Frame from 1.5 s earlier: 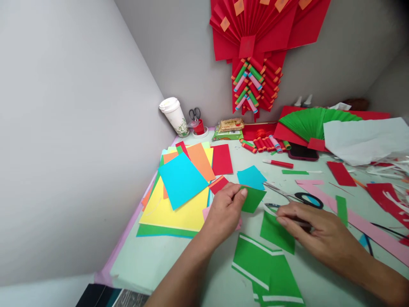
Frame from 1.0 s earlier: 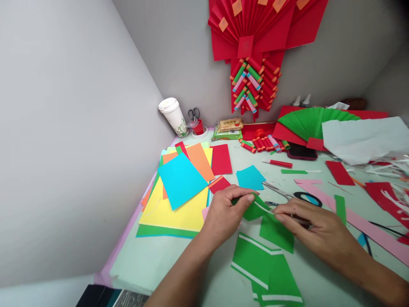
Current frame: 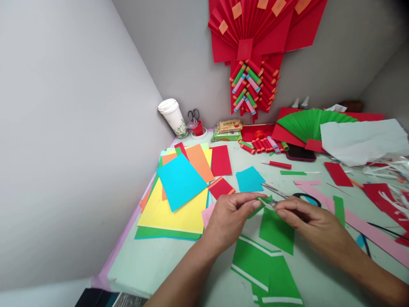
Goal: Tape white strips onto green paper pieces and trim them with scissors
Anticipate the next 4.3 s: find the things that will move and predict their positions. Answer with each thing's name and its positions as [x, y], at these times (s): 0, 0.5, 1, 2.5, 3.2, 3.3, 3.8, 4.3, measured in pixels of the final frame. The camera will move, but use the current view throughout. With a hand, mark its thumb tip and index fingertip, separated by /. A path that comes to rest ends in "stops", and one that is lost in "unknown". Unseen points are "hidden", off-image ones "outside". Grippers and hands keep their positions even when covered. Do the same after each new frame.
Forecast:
green paper square with white tape strips: [261, 206] [262, 205] [263, 205] [259, 209] [262, 214] [262, 217] [262, 215] [263, 220]
thin roll of white tape: [289, 212] [289, 213] [290, 213] [295, 214] [294, 215] [294, 215] [291, 218] [298, 216]
left hand: [265, 202]/[269, 198] [266, 203]/[271, 203] [265, 201]/[272, 202] [254, 193]/[256, 198] [266, 201]/[252, 202] [265, 200]/[252, 202] [274, 213]/[258, 205] [263, 201]/[259, 202]
right hand: [276, 210]/[271, 213] [276, 210]/[272, 213] [276, 210]/[271, 212] [283, 210]/[273, 199] [283, 213]/[272, 206] [283, 213]/[272, 208] [276, 219]/[275, 218] [283, 214]/[278, 217]

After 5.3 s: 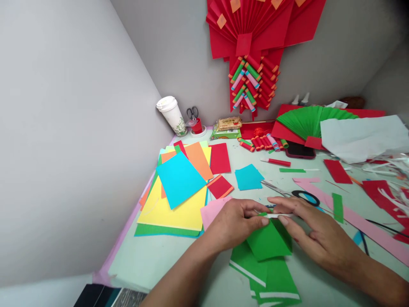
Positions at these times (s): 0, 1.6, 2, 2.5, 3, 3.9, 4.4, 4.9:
green paper square with white tape strips: [267, 238] [245, 213] [245, 213] [248, 214] [251, 217] [250, 215] [248, 212] [259, 226]
thin roll of white tape: [283, 211] [252, 185] [251, 187] [254, 190] [256, 193] [257, 191] [255, 189] [278, 210]
large black-handled scissors: [292, 196] [281, 224] [280, 236] [278, 232] [275, 230] [271, 228] [289, 194] [277, 197]
left hand: [272, 222]/[273, 215] [246, 192]/[246, 189] [244, 194]/[247, 190] [246, 195]/[248, 190] [250, 197]/[251, 195] [250, 197]/[249, 193] [248, 193]/[248, 189] [266, 213]/[265, 208]
right hand: [283, 218]/[268, 202] [281, 239]/[266, 221] [279, 244]/[261, 227] [281, 236]/[262, 228] [279, 228]/[261, 224] [278, 228]/[258, 222] [289, 204]/[288, 188] [281, 215]/[271, 210]

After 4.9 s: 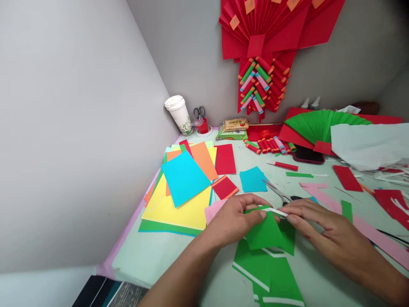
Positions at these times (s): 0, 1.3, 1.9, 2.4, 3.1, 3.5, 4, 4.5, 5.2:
green paper square with white tape strips: [265, 229] [255, 202] [268, 210] [266, 224] [271, 229] [272, 231] [268, 230] [257, 210] [267, 207]
thin roll of white tape: [285, 213] [286, 205] [293, 205] [283, 202] [279, 203] [277, 204] [295, 224] [296, 221] [291, 222]
plain green paper square: [286, 237] [286, 237] [286, 237] [286, 237] [286, 237] [286, 237] [302, 259] [295, 244] [295, 244]
left hand: [274, 215]/[272, 211] [250, 185]/[245, 193] [264, 197]/[257, 199] [267, 211]/[267, 207] [272, 217]/[271, 210] [274, 217]/[268, 216] [275, 213]/[259, 207] [259, 193]/[251, 191] [270, 198]/[270, 197]
right hand: [288, 218]/[277, 213] [286, 212]/[284, 215] [282, 218]/[285, 218] [281, 218]/[279, 217] [277, 223]/[267, 217] [278, 225]/[269, 219] [286, 227]/[274, 215] [292, 217]/[292, 225] [285, 219]/[281, 223]

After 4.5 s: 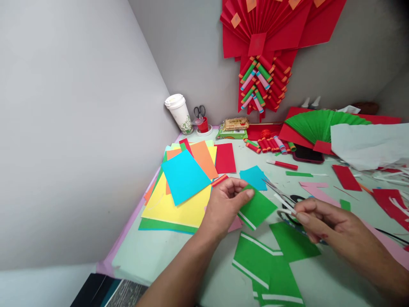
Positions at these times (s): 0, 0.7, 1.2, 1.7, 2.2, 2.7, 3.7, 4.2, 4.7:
green paper square with white tape strips: [257, 208] [267, 206] [267, 207] [267, 207] [265, 204] [265, 205] [267, 210] [270, 211] [268, 220]
thin roll of white tape: [295, 219] [291, 221] [290, 221] [289, 220] [293, 222] [300, 221] [304, 224] stops
left hand: [259, 192]/[251, 190] [270, 197]/[270, 196] [271, 198]/[271, 197] [272, 199]/[272, 199] [265, 195]/[270, 196] [260, 192]/[262, 195] [261, 192]/[262, 195] [271, 197]/[264, 194] [275, 204]/[271, 200]
right hand: [292, 215]/[291, 223] [284, 218]/[280, 222] [284, 217]/[280, 220] [284, 218]/[281, 222] [287, 222]/[278, 212] [291, 220]/[285, 202] [291, 218]/[285, 212] [292, 218]/[288, 218] [290, 219]/[288, 219]

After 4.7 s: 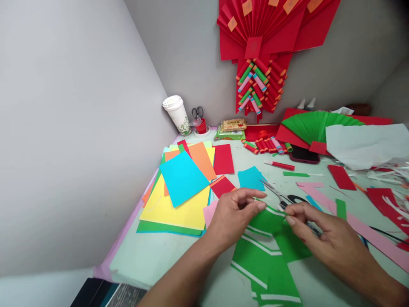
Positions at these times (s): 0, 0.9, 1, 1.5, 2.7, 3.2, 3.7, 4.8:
green paper square with white tape strips: [266, 221] [268, 235] [268, 239] [262, 228] [254, 216] [246, 205] [251, 209] [256, 218]
thin roll of white tape: [304, 223] [279, 211] [279, 209] [272, 204] [267, 197] [252, 182] [258, 186] [262, 191]
large black-handled scissors: [284, 200] [284, 200] [284, 200] [284, 200] [291, 200] [281, 221] [278, 226] [278, 226]
left hand: [273, 205]/[269, 200] [277, 224]/[272, 221] [274, 222]/[273, 219] [266, 213]/[268, 216] [258, 195]/[251, 200] [244, 184]/[239, 191] [250, 189]/[244, 195] [257, 195]/[250, 200]
right hand: [287, 219]/[285, 220] [287, 224]/[282, 213] [286, 221]/[281, 214] [284, 217]/[273, 208] [300, 208]/[295, 194] [290, 230]/[270, 218] [281, 228]/[261, 222] [282, 223]/[260, 216]

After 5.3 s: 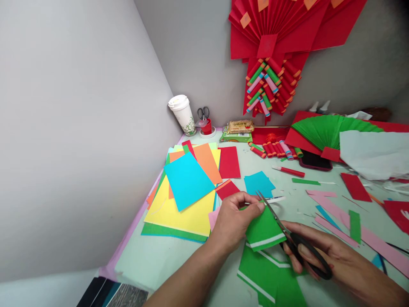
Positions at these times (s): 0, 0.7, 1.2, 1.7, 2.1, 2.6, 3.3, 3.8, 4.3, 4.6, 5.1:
green paper square with white tape strips: [265, 229] [266, 232] [268, 228] [260, 219] [267, 226] [265, 247] [277, 275] hidden hidden hidden hidden
thin roll of white tape: [273, 200] [275, 202] [278, 203] [270, 194] [282, 208] [302, 196] [304, 198] [304, 198] [302, 199] [298, 202] [298, 207]
large black-handled scissors: [289, 238] [291, 239] [295, 237] [315, 212] [298, 205] stops
left hand: [267, 205]/[259, 210] [269, 205]/[259, 210] [270, 206]/[261, 211] [260, 197]/[255, 203] [271, 206]/[261, 210] [277, 232]/[272, 235] [309, 261]/[286, 234] [293, 252]/[280, 230] [302, 257]/[280, 228] [307, 261]/[284, 235] [319, 267]/[282, 230]
right hand: [293, 242]/[270, 225] [294, 243]/[272, 225] [307, 243]/[282, 233] [318, 220]/[311, 201] [309, 213]/[300, 202] [317, 210]/[307, 207] [319, 214]/[311, 211] [317, 214]/[310, 209] [316, 215]/[309, 210] [313, 218]/[305, 211] [314, 220]/[305, 209]

